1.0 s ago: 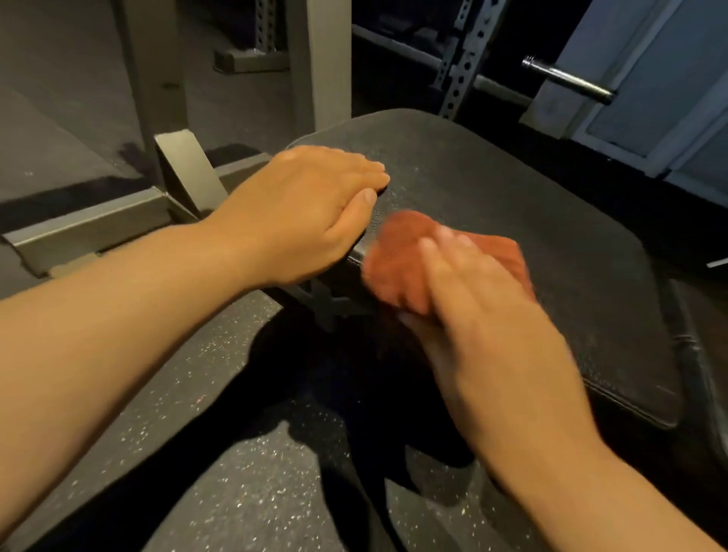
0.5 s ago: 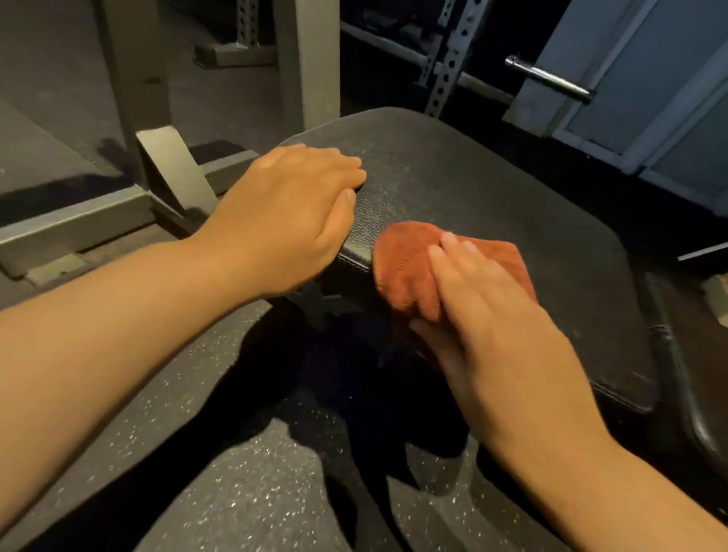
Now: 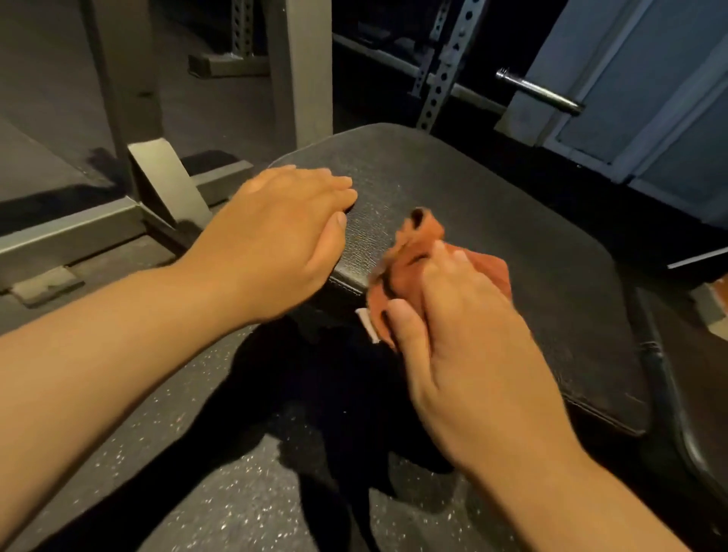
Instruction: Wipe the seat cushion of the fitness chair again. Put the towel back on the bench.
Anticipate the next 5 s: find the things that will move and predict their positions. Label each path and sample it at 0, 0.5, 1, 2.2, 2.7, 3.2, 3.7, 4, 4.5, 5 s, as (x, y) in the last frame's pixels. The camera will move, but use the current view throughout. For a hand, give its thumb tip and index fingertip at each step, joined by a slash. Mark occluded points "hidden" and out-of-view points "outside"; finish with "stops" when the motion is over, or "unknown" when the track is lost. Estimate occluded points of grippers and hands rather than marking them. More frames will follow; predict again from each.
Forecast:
orange-red towel: (423, 269) (428, 326) (504, 212) (425, 202) hidden hidden hidden hidden hidden hidden
left hand: (339, 219)/(353, 193) (375, 254)/(377, 232) (391, 164)/(398, 119) (410, 201)/(413, 155) unknown
right hand: (395, 300)/(400, 270) (442, 383)/(413, 328) (501, 210)/(480, 197) (434, 179)/(411, 169) unknown

